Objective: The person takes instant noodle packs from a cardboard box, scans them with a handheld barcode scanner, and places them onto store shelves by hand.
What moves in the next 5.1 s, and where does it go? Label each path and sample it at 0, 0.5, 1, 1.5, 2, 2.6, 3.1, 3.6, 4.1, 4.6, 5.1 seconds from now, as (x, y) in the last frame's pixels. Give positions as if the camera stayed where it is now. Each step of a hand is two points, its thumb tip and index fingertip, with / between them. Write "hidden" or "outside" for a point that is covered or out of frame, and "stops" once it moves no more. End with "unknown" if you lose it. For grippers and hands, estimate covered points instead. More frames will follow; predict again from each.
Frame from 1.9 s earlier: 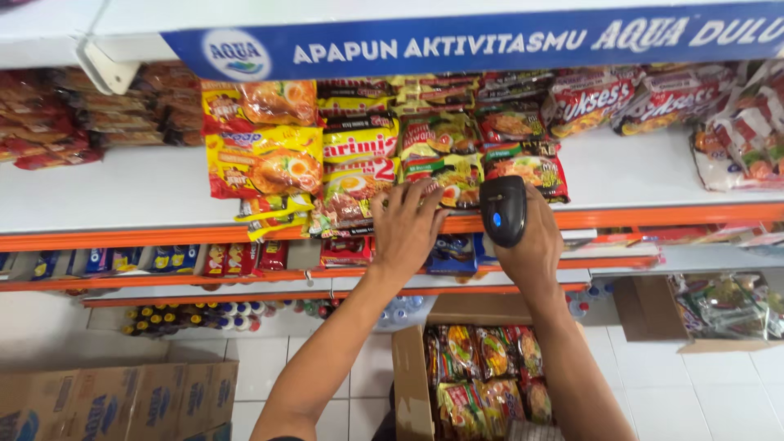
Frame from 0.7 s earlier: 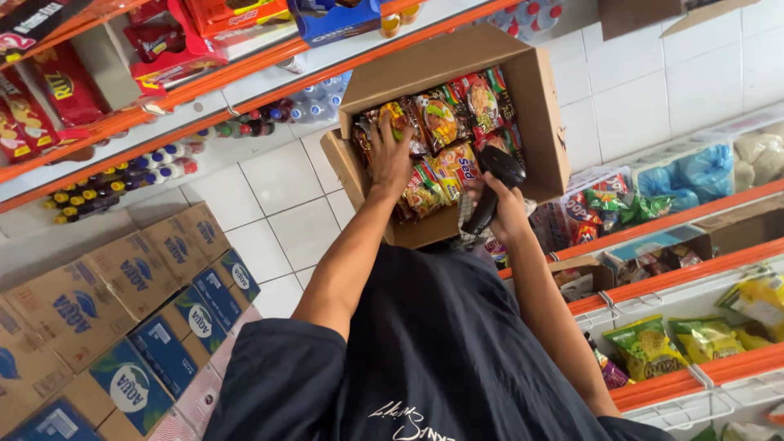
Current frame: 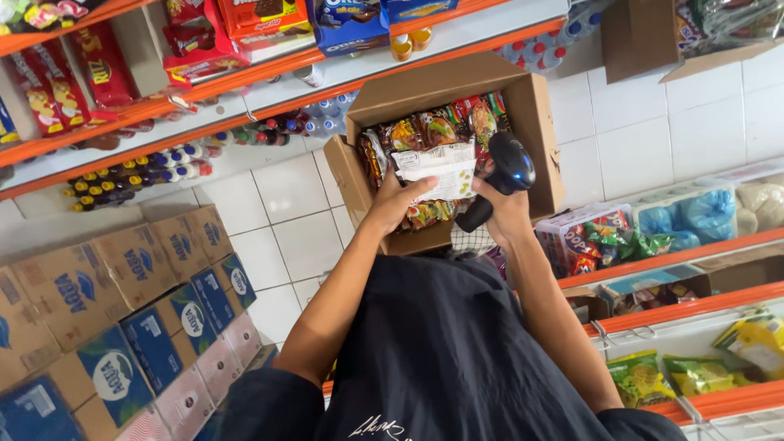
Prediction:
black handheld barcode scanner: (507, 168) (524, 165) (540, 168) (553, 167) (521, 168) (490, 203) (576, 143) (716, 134) outside outside outside
black and orange noodle pack: (435, 173) (448, 191) (454, 192) (460, 194) (436, 157) (447, 159) (511, 196) (610, 176) (749, 133) outside outside
left hand: (432, 182)/(423, 156) (428, 180)/(433, 166) (430, 171)/(434, 169) (429, 170)/(440, 166) (434, 171)/(420, 152) (413, 168)/(425, 149) (519, 236)/(537, 220) (599, 200)/(544, 154) (752, 158)/(715, 116) outside outside
right hand: (472, 184)/(488, 165) (483, 185)/(505, 161) (493, 180)/(518, 164) (504, 175)/(530, 161) (498, 188)/(504, 177) (480, 228)/(482, 198) (547, 161)/(554, 147) (660, 179)/(682, 120) outside outside outside

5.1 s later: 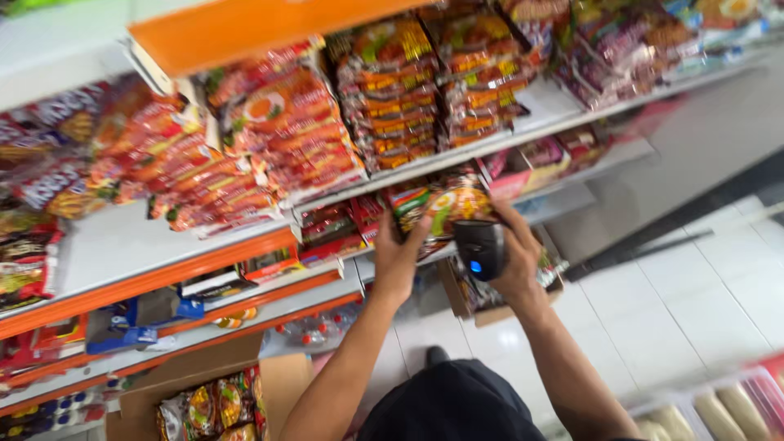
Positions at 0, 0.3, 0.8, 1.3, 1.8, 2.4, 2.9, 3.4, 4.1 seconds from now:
black handheld barcode scanner: (479, 249) (553, 177) (545, 78) (480, 110) (491, 99) (426, 261) (338, 366) (330, 376) (326, 387)
black and orange noodle pack: (441, 208) (510, 125) (512, 53) (498, 44) (500, 43) hidden hidden hidden hidden
left hand: (422, 219)/(410, 202) (457, 151)/(445, 129) (450, 121)/(458, 73) (454, 118)/(456, 70) (451, 125)/(449, 73) (392, 284)/(391, 281) (343, 426)/(321, 428) (313, 400)/(303, 398) (317, 390)/(305, 400)
right hand: (473, 239)/(483, 214) (533, 158)/(550, 147) (532, 85)/(567, 44) (481, 107)/(491, 67) (490, 111)/(500, 63) (423, 273)/(411, 251) (343, 385)/(339, 372) (334, 399)/(337, 388) (324, 411)/(331, 400)

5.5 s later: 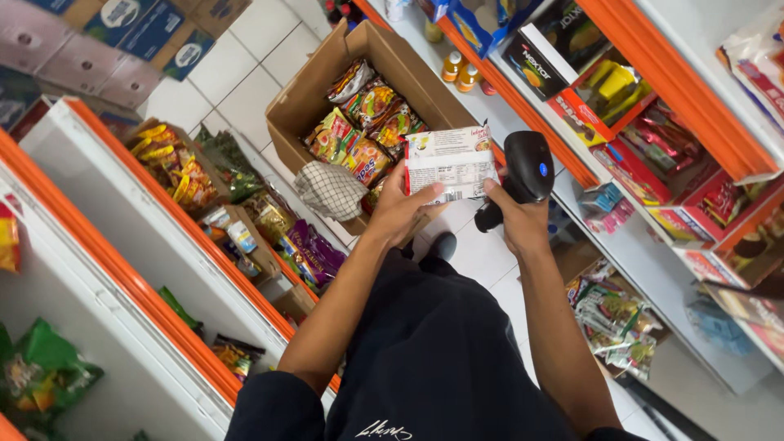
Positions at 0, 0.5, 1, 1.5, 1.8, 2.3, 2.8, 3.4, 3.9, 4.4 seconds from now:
black handheld barcode scanner: (526, 169) (529, 169) (504, 156) (422, 168) (403, 165) (476, 99) outside outside outside outside
red and black noodle pack: (450, 164) (454, 181) (427, 166) (380, 93) (382, 90) (426, 59) outside outside outside outside
left hand: (436, 185)/(428, 158) (446, 205)/(422, 170) (421, 196)/(398, 149) (364, 107)/(357, 81) (364, 103)/(361, 78) (411, 102)/(394, 50) outside outside outside outside
right hand: (487, 187)/(504, 171) (496, 192)/(508, 170) (470, 184)/(481, 160) (399, 187)/(411, 170) (381, 182)/(394, 161) (434, 105)/(459, 80) outside outside outside outside

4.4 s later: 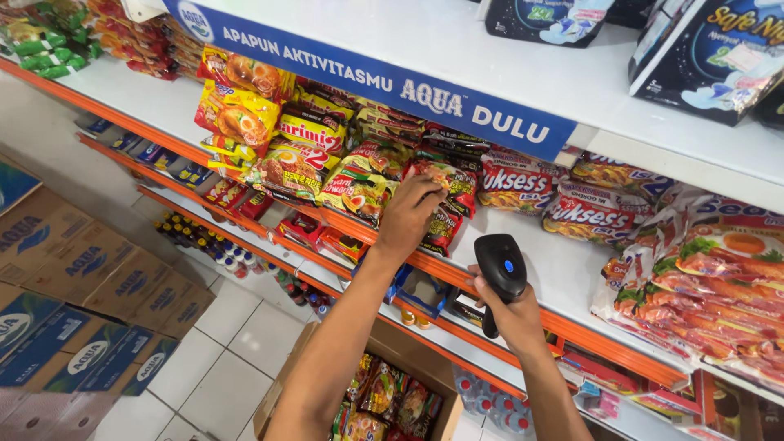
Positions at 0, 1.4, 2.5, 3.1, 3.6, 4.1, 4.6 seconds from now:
black handheld barcode scanner: (501, 268) (457, 418) (449, 397) (458, 383) (429, 418) outside (463, 428)
black and orange noodle pack: (385, 390) (385, 390) (404, 416) (404, 397) (376, 376) (368, 377) (421, 409)
left hand: (428, 205)/(443, 192) (405, 425)/(391, 425) outside/(394, 439) (387, 423)/(372, 393) (365, 406)/(365, 389) (362, 410)/(357, 389) outside/(399, 414)
right hand: (479, 281)/(476, 269) (448, 424)/(445, 419) (444, 398)/(441, 403) (436, 402)/(443, 383) (414, 440)/(418, 425) outside/(401, 427) outside/(449, 405)

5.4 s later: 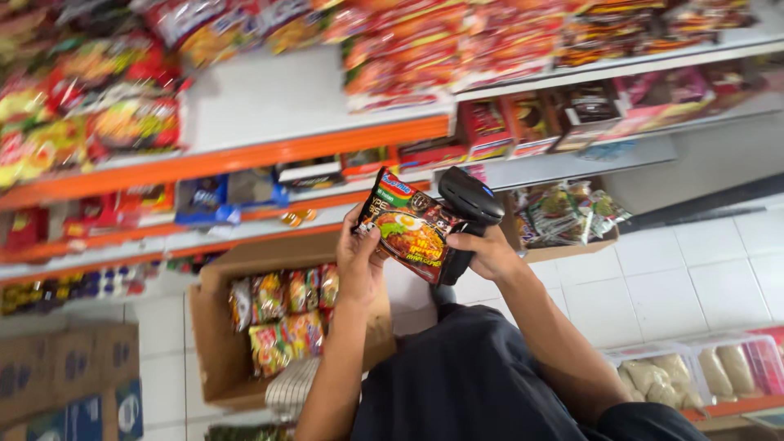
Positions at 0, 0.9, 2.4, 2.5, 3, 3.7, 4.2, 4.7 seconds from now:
black handheld barcode scanner: (470, 200) (666, 148) outside outside (477, 221) (367, 289) (357, 287) (348, 282)
black and orange noodle pack: (410, 229) (619, 72) outside outside hidden hidden hidden hidden
red and black noodle pack: (321, 343) (321, 343) (321, 343) (321, 343) (321, 343) (321, 343) (329, 324) (273, 329)
left hand: (376, 228)/(368, 203) (598, 104)/(568, 67) (581, 18)/outside (579, 19)/outside (443, 232)/(445, 222) (365, 335)/(362, 333) (352, 318)/(325, 308) (283, 318)/(302, 312)
right hand: (450, 240)/(445, 202) (644, 127)/(696, 103) (609, 14)/outside (601, 26)/outside (463, 230)/(460, 206) (361, 306)/(358, 300) (348, 304)/(348, 298) (338, 298)/(338, 283)

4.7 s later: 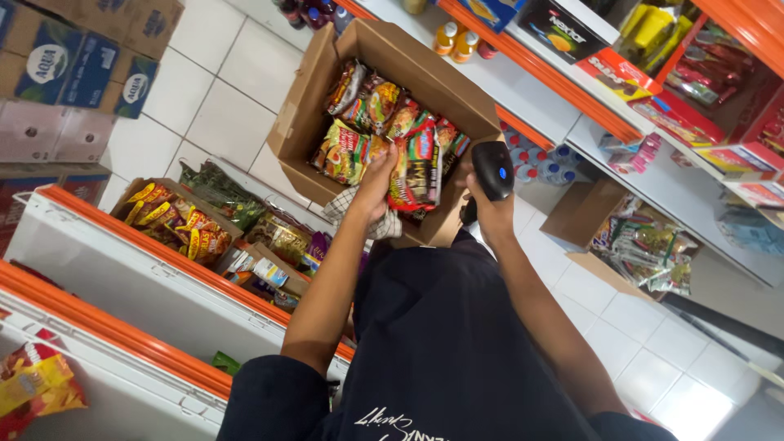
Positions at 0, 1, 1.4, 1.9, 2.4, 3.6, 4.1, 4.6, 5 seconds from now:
black handheld barcode scanner: (491, 172) (483, 154) (495, 148) (558, 119) (590, 104) (577, 130) (686, 68) outside outside
red and black noodle pack: (414, 165) (418, 183) (431, 166) (461, 140) (479, 128) (519, 108) (622, 58) outside outside
left hand: (395, 146)/(409, 153) (416, 165)/(448, 177) (372, 151)/(434, 149) (449, 153)/(451, 136) (476, 161)/(472, 138) (532, 158)/(511, 126) (607, 89)/(595, 5) outside outside
right hand: (469, 179)/(475, 161) (461, 179)/(467, 151) (470, 164)/(475, 148) (517, 134)/(536, 118) (537, 128)/(558, 108) (533, 156)/(546, 132) (671, 66)/(621, 46) outside outside

